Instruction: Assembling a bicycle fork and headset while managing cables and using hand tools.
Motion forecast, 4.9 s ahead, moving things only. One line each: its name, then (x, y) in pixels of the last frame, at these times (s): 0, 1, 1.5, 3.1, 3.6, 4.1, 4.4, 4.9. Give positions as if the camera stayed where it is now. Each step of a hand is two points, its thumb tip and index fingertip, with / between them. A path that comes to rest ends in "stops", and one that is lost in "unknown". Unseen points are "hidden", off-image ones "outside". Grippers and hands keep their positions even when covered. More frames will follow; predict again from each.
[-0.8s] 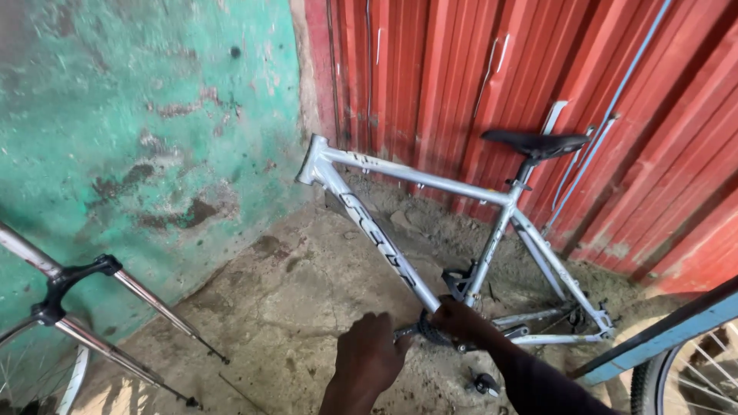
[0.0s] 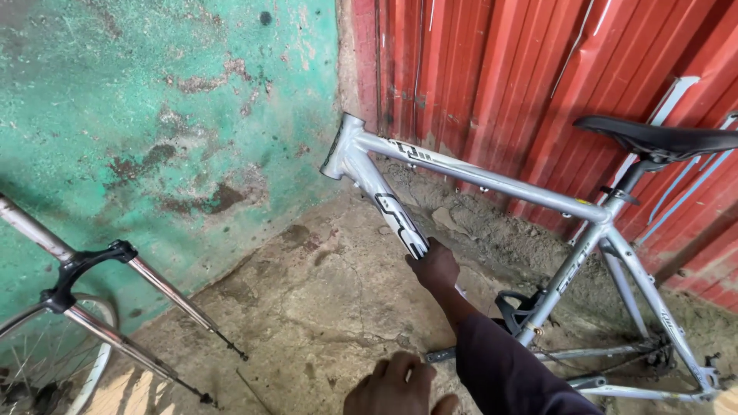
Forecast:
silver bicycle frame with black saddle: (525, 242) (552, 357) (543, 341) (504, 359) (476, 300) (449, 288) (469, 309) (479, 291)
left hand: (450, 386)/(417, 383) (358, 308)/(331, 281) (348, 314)/(327, 289) unknown
right hand: (407, 261)/(424, 252) (513, 350)/(492, 312) (585, 300)/(529, 307) (468, 357)/(455, 357) (464, 321)/(461, 306) (447, 346)/(464, 304) (466, 356)/(484, 299) (466, 344)/(489, 283)

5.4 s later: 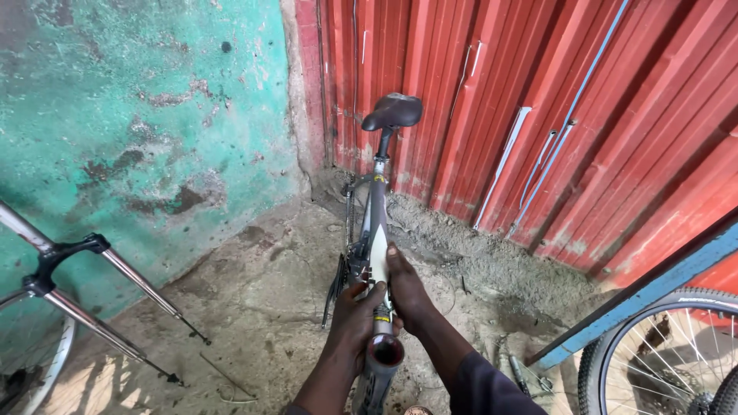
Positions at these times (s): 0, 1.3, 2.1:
silver bicycle frame with black saddle: (377, 236) (388, 273) (418, 273)
left hand: (383, 288)/(370, 286) (408, 375)/(399, 331) (443, 380)/(436, 339)
right hand: (392, 253)/(384, 243) (416, 340)/(412, 345) (504, 345)/(492, 335)

